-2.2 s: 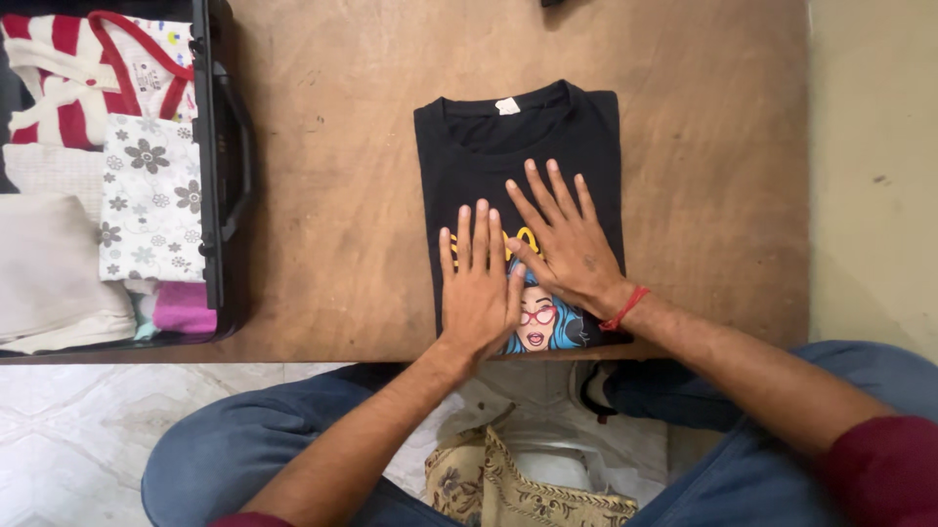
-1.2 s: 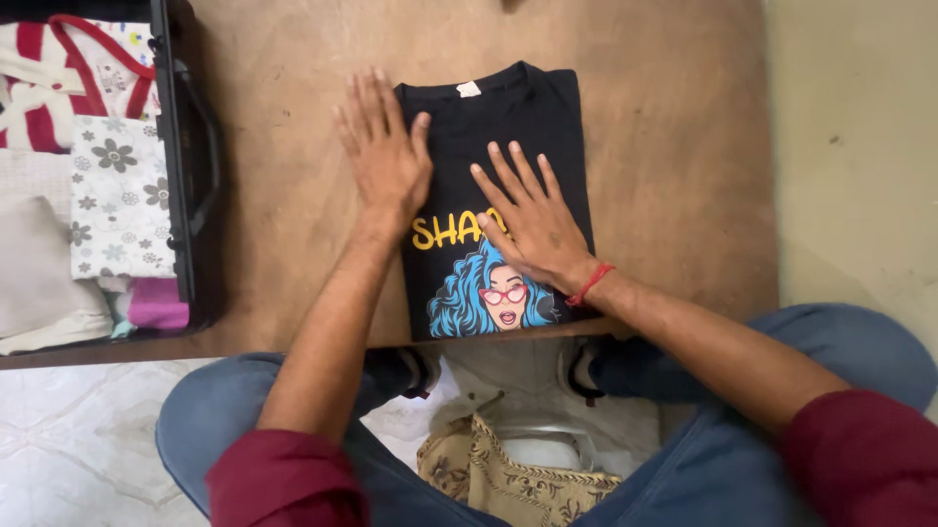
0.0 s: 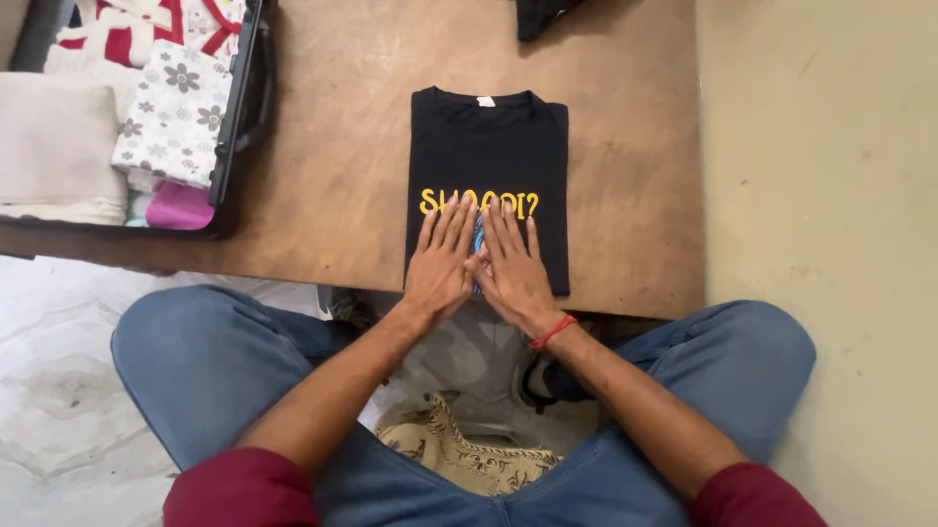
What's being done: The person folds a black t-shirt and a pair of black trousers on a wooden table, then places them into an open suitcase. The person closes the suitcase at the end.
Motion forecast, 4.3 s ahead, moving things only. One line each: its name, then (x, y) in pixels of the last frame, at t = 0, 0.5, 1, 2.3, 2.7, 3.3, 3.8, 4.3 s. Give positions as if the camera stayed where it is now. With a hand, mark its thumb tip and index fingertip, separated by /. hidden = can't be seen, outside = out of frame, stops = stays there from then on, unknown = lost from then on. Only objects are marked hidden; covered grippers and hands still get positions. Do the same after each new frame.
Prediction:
black printed t-shirt: (488, 192) (488, 192) (490, 194) (497, 178) (501, 199) (501, 233) (500, 248) (520, 247)
left hand: (479, 251)/(469, 201) (466, 255)/(439, 203) (443, 236)/(403, 213) (552, 291)/(550, 282) (465, 218)/(494, 173) (438, 220)/(442, 218) (461, 219)/(476, 209) (457, 199)/(460, 198)
right hand: (473, 256)/(495, 205) (523, 244)/(561, 202) (536, 242)/(576, 219) (520, 234)/(534, 242) (541, 260)/(537, 239) (567, 287)/(551, 279) (562, 294)/(553, 280) (567, 275)/(562, 261)

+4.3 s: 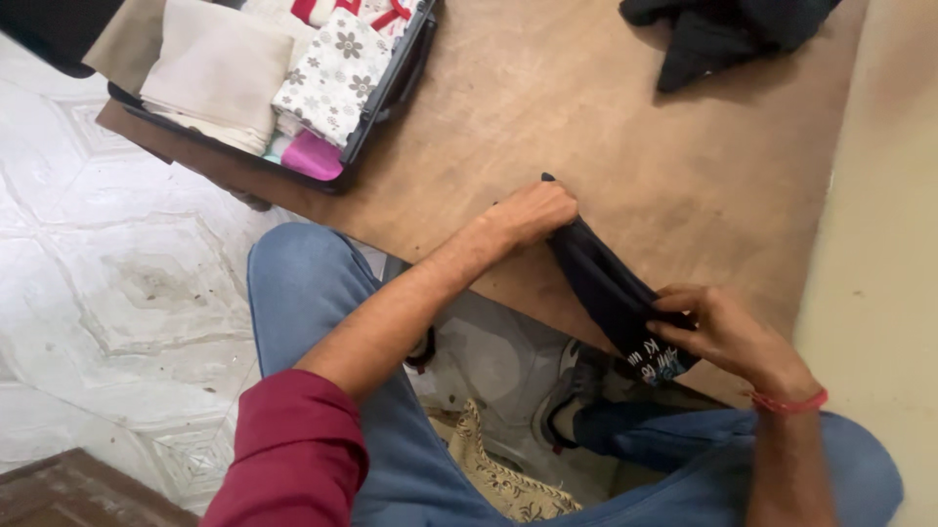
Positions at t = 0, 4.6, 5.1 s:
black printed t-shirt: (604, 285) hidden outside

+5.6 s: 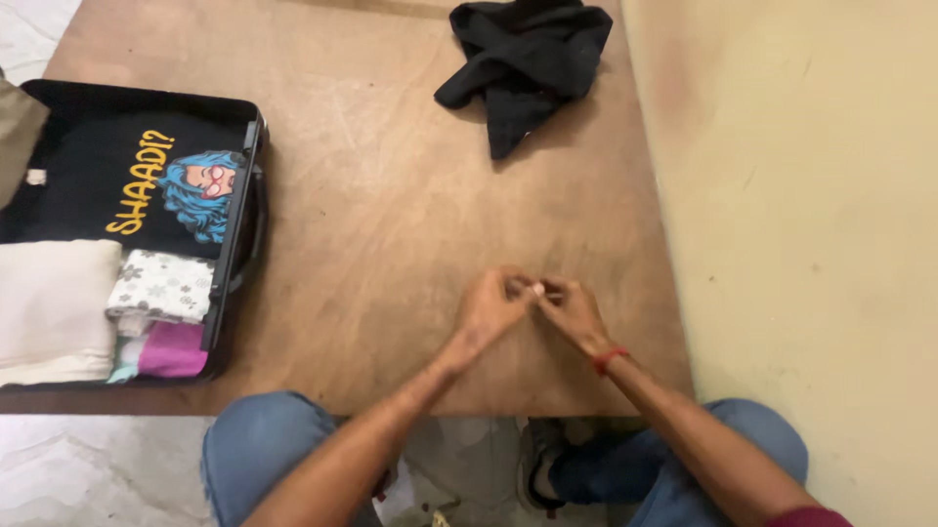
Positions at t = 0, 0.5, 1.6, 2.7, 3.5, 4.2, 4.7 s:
black trousers: (525, 66) (541, 30) (467, 191) (562, 296) (546, 320) (567, 333) (545, 307)
left hand: (536, 288)/(529, 280) (536, 268)/(535, 265) (431, 238)/(443, 251) (496, 394)/(524, 365) (327, 294)/(350, 250) (442, 468)/(482, 451) (347, 275)/(319, 252)
right hand: (533, 292)/(530, 278) (500, 128)/(547, 113) (500, 274)/(522, 219) (593, 359)/(574, 351) (705, 267)/(742, 245) (676, 282)/(685, 259) (734, 258)/(736, 263)

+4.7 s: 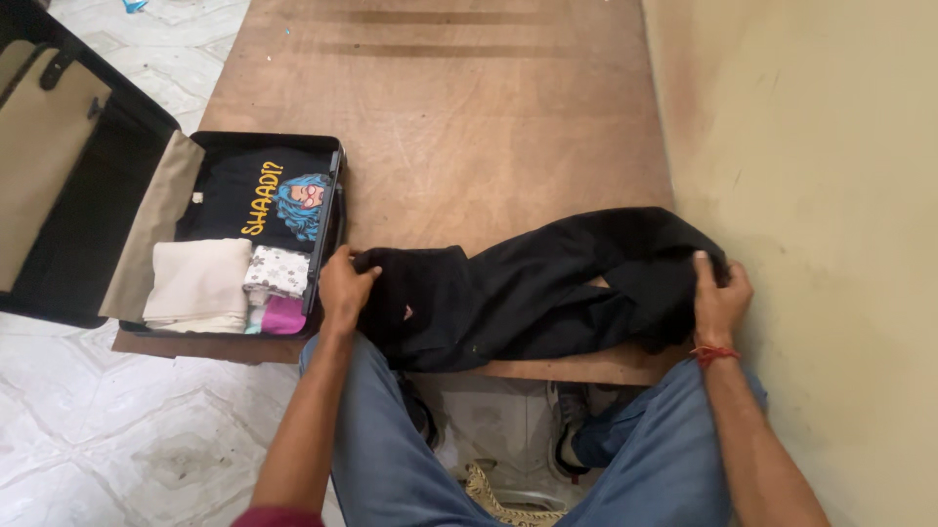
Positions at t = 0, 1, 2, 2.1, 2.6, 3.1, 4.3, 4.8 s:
black trousers: (528, 296) (527, 294) (446, 200) (446, 200) (450, 190) (446, 227) (449, 225) (449, 236)
left hand: (380, 272)/(362, 256) (386, 296)/(364, 287) (270, 274)/(260, 252) (274, 281)/(272, 251) (257, 278)/(265, 252) (281, 283)/(282, 258) (379, 327)/(389, 308) (385, 316)/(390, 300)
right hand: (703, 258)/(710, 264) (656, 291)/(683, 275) (663, 283)/(668, 261) (654, 286)/(664, 260) (678, 265)/(669, 245) (642, 278)/(656, 270) (649, 254)/(651, 219) (625, 252)/(634, 210)

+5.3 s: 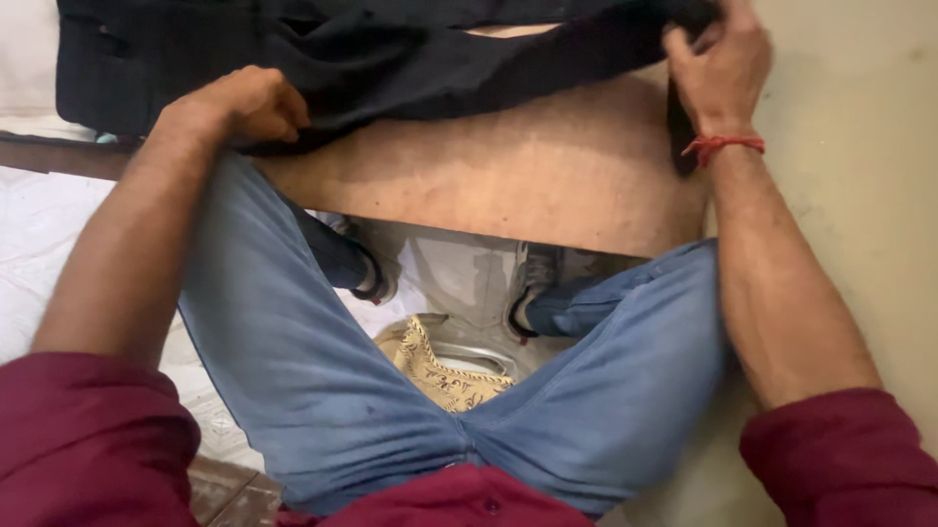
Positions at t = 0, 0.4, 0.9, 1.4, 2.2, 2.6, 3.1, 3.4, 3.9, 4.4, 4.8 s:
black trousers: (374, 56) (384, 62) (388, 37) (360, 32) (328, 39) (332, 47) (342, 44) (349, 46) (366, 54) (387, 63) (407, 75)
left hand: (289, 139)/(303, 119) (300, 153)/(313, 133) (321, 99)/(329, 66) (311, 67)/(302, 43) outside outside outside outside outside (121, 10)/(83, 40) outside/(83, 27)
right hand: (679, 36)/(697, 9) (675, 75)/(701, 50) (678, 79)/(682, 58) (706, 67)/(727, 10) (585, 153)/(569, 144) (588, 41)/(596, 19) (594, 35)/(604, 30) (685, 23)/(676, 27) (608, 104)/(636, 67) (605, 105)/(618, 65) (630, 92)/(633, 76)

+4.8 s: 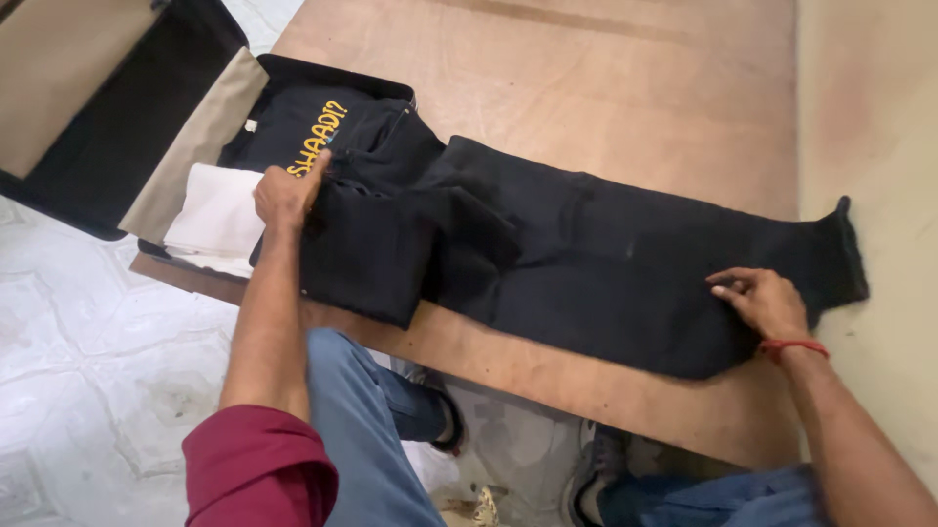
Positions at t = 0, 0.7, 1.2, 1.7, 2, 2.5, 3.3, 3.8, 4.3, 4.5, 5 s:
black trousers: (525, 249) (457, 210) (478, 204) (498, 215) (501, 216) (482, 224) (500, 171) (493, 183) stops
left hand: (331, 158)/(284, 179) (273, 86)/(246, 65) (313, 167)/(278, 139) (302, 217)/(245, 236) (294, 213)/(276, 244) (229, 191)/(226, 199) (296, 85)/(285, 94) (380, 149)/(349, 128) (372, 157)/(351, 139) (368, 156)/(351, 140) (360, 155)/(346, 140)
right hand: (715, 290)/(715, 277) (754, 300)/(752, 295) (722, 279)/(731, 264) (633, 362)/(638, 330) (640, 360)/(637, 340) (635, 366)/(632, 356) (735, 253)/(753, 235) (766, 282)/(785, 257) (808, 244)/(816, 232) (782, 272)/(800, 252) (826, 237)/(826, 210)

